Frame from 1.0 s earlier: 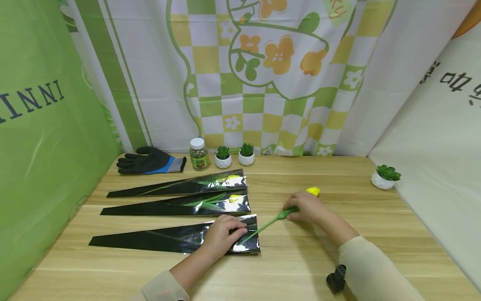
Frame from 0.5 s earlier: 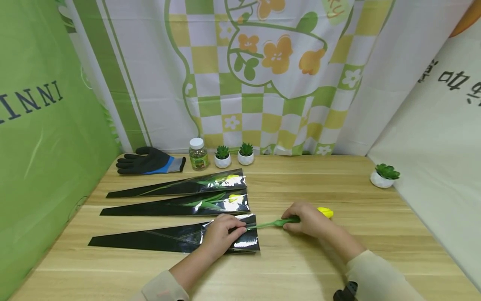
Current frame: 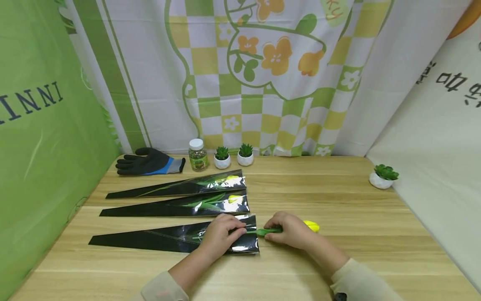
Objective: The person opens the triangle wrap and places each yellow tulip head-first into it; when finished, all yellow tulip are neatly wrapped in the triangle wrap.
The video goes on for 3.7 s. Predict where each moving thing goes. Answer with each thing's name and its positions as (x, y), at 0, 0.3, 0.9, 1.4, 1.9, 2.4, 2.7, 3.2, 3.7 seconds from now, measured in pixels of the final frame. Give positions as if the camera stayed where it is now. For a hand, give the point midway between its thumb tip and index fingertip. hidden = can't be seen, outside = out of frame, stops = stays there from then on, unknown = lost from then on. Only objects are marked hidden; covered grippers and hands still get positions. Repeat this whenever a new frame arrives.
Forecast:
yellow tulip with green stem: (265, 232) (260, 233) (259, 232) (257, 232) (237, 234) (220, 235) (211, 236) (203, 237) (199, 237)
right hand: (268, 233) (264, 234) (299, 220) (304, 226) (285, 227) (268, 227) (260, 229) (252, 231) (249, 233)

